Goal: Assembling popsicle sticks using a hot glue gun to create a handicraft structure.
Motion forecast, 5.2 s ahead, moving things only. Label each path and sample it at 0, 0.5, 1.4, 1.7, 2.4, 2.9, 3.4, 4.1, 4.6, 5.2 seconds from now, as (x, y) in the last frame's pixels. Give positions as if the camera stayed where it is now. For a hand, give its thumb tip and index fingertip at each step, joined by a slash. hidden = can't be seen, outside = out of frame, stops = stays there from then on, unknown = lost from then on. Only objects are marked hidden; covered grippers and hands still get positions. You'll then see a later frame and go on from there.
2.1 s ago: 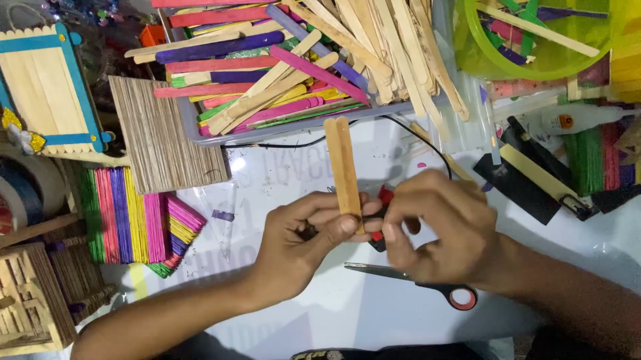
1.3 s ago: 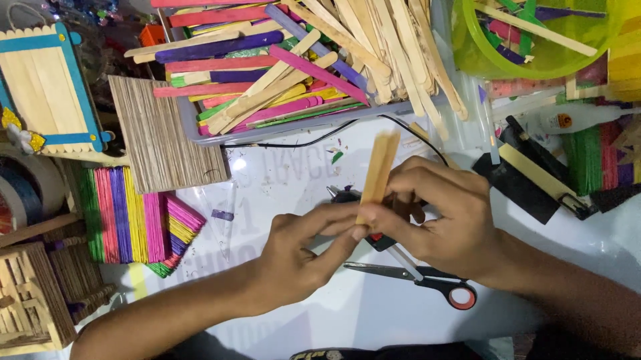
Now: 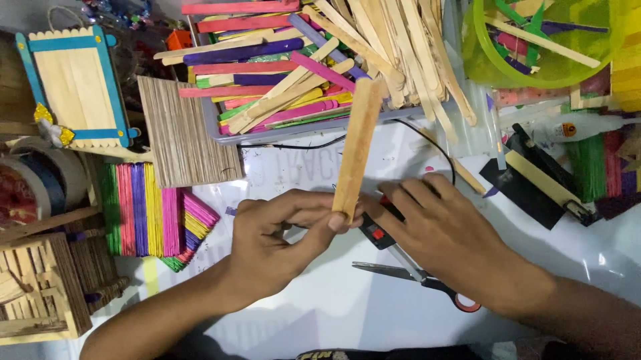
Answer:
pair of joined plain popsicle sticks: (357, 150) (357, 142) (372, 146) (369, 145) (378, 152) (388, 155) (388, 157) (391, 164) stops
black hot glue gun: (380, 220) (499, 187) (444, 220) (450, 228) (440, 225) (422, 228) (429, 232) (440, 222) (425, 232) (428, 232)
left hand: (341, 223)/(345, 199) (346, 207)/(352, 188) (350, 208)/(353, 193) (348, 207)/(352, 189) (347, 206)/(357, 199) (349, 208)/(356, 205) (350, 209)/(355, 202) (349, 215)/(357, 211) (353, 216)/(360, 210) (354, 216)/(363, 211)
right hand: (391, 216)/(368, 195) (471, 201)/(451, 197) (446, 259)/(429, 188) (452, 267)/(431, 189) (441, 256)/(428, 187) (416, 226)/(417, 189) (419, 224)/(427, 189) (421, 209)/(423, 188) (425, 205)/(419, 191) (414, 227)/(424, 191)

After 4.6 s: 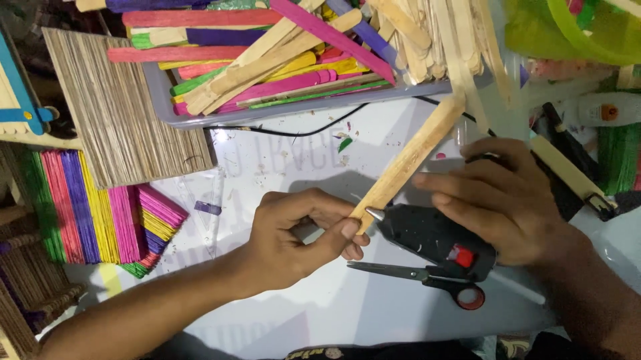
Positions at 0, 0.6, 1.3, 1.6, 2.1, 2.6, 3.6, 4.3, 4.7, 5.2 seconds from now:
black hot glue gun: (438, 240) (440, 240) (448, 232) (438, 244) (437, 242) (462, 218) (437, 240) (439, 231) (439, 237) (450, 233)
right hand: (437, 205)/(436, 195) (422, 230)/(443, 195) (429, 224)/(457, 185) (444, 214)/(438, 200) (442, 208)/(435, 197) (454, 205)/(465, 173) (438, 227)/(443, 198) (440, 210)/(444, 189) (415, 219)/(454, 193) (430, 202)/(447, 195)

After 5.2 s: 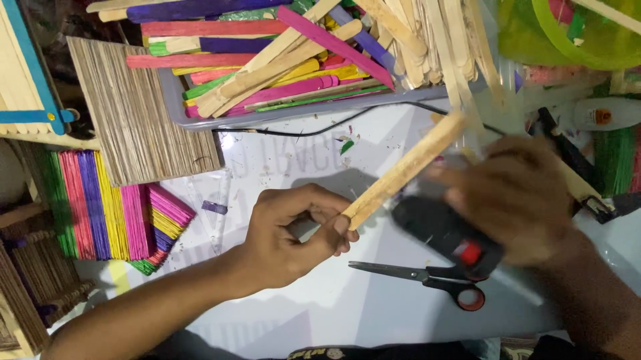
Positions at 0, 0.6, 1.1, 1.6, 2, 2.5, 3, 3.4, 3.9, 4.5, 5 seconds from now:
pair of joined plain popsicle sticks: (405, 170) (404, 169) (400, 166) (398, 162) (396, 152) (401, 148) (399, 148) (389, 195) (347, 222) (363, 179) (372, 187)
black hot glue gun: (448, 233) (442, 228) (452, 221) (464, 209) (440, 220) (424, 239) (431, 238) (431, 247) (430, 253) (450, 240) (459, 231)
left hand: (347, 221)/(353, 216) (348, 220)/(356, 216) (341, 218)/(348, 213) (341, 216)/(348, 212) (348, 218)/(359, 207) (350, 218)/(362, 205) (344, 219)/(361, 209) (343, 214)/(345, 222) (318, 182)/(321, 167) (365, 234)/(340, 176) (344, 219)/(327, 200)
right hand: (428, 203)/(444, 196) (440, 207)/(451, 187) (442, 235)/(462, 180) (446, 193)/(466, 163) (443, 207)/(451, 183) (428, 210)/(427, 197) (424, 220)/(437, 197) (438, 215)/(424, 203) (435, 216)/(428, 212) (450, 217)/(452, 199) (466, 275)/(460, 185)

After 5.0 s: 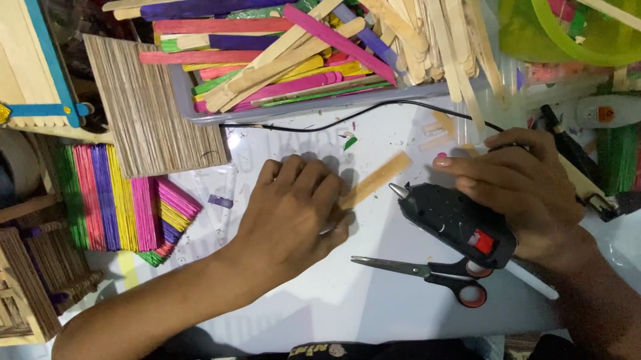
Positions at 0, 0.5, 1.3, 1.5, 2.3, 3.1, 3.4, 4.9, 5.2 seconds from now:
pair of joined plain popsicle sticks: (374, 181) (357, 194) (391, 176) (386, 180) (369, 202) (363, 199) (367, 195) stops
black hot glue gun: (459, 222) (460, 219) (449, 216) (445, 220) (456, 218) (462, 213) (450, 216) (433, 222) (432, 224)
left hand: (346, 213)/(329, 194) (329, 200)/(322, 192) (361, 224)/(372, 196) (356, 228)/(377, 182) (341, 240)/(382, 184) (331, 236)/(374, 185) (335, 234)/(375, 181) (334, 238)/(376, 176) (334, 230)/(377, 172)
right hand: (465, 266)/(460, 177) (466, 279)/(460, 175) (427, 195)/(460, 174) (452, 208)/(454, 181) (435, 196)/(467, 174) (438, 202)/(465, 174) (428, 190)/(461, 175) (433, 202)/(449, 189) (427, 204)/(447, 188)

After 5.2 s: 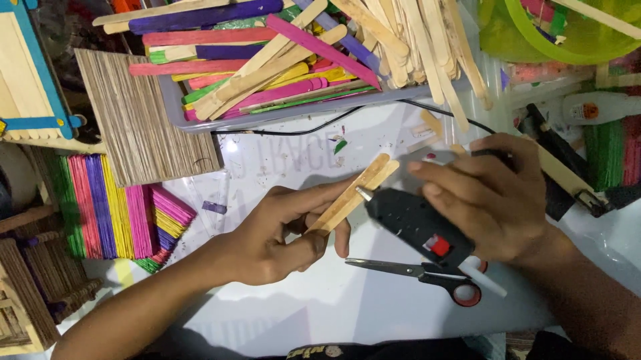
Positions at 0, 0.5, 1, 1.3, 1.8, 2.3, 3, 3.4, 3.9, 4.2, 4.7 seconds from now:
pair of joined plain popsicle sticks: (352, 196) (362, 190) (369, 189) (368, 196) (362, 196) (359, 194) stops
black hot glue gun: (420, 225) (436, 214) (437, 218) (442, 221) (440, 221) (437, 215) (431, 222) (437, 222) (437, 216) (439, 209) (422, 227)
left hand: (324, 233)/(364, 175) (338, 233)/(363, 190) (345, 236)/(363, 203) (341, 233)/(361, 207) (336, 230)/(357, 203) (335, 227)/(358, 203) (331, 225)/(357, 201) (329, 226)/(357, 200) (327, 226)/(356, 197) (332, 227)/(358, 197) (322, 225)/(353, 195)
right hand: (415, 205)/(433, 189) (428, 189)/(449, 180) (441, 189)/(451, 184) (433, 187)/(458, 181) (426, 194)/(455, 189) (433, 176)/(457, 179) (419, 197)/(451, 185) (434, 184)/(453, 181) (417, 179)/(454, 183) (414, 186)/(462, 173) (433, 194)/(435, 193)

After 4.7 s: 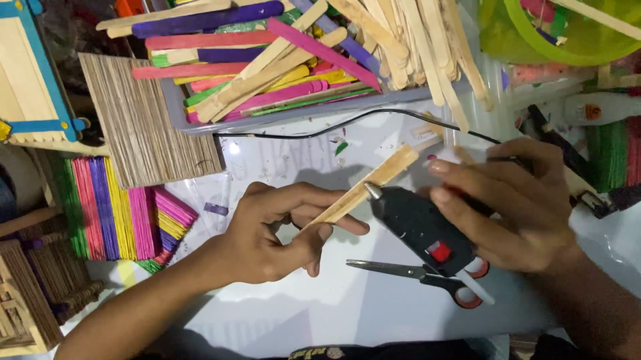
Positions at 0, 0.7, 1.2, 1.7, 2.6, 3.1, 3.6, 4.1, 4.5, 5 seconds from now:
pair of joined plain popsicle sticks: (357, 193) (358, 190) (357, 189) (355, 188) (350, 197) (350, 191) (364, 183) (360, 187) (339, 184) (325, 162)
black hot glue gun: (423, 228) (420, 227) (426, 223) (442, 211) (439, 228) (462, 210) (441, 213) (448, 209) (481, 185) (397, 220)
left hand: (323, 226)/(354, 196) (321, 221)/(354, 195) (323, 220)/(353, 191) (325, 215)/(353, 187) (314, 217)/(345, 194) (313, 215)/(344, 191) (332, 221)/(357, 179) (327, 224)/(354, 184) (305, 213)/(332, 184) (300, 197)/(318, 179)
right hand: (434, 195)/(436, 194) (414, 197)/(435, 194) (440, 177)/(445, 177) (431, 172)/(461, 177) (439, 195)/(457, 193) (450, 208)/(479, 173) (428, 176)/(462, 175) (435, 175)/(465, 174) (479, 166)/(498, 147) (448, 192)/(399, 190)

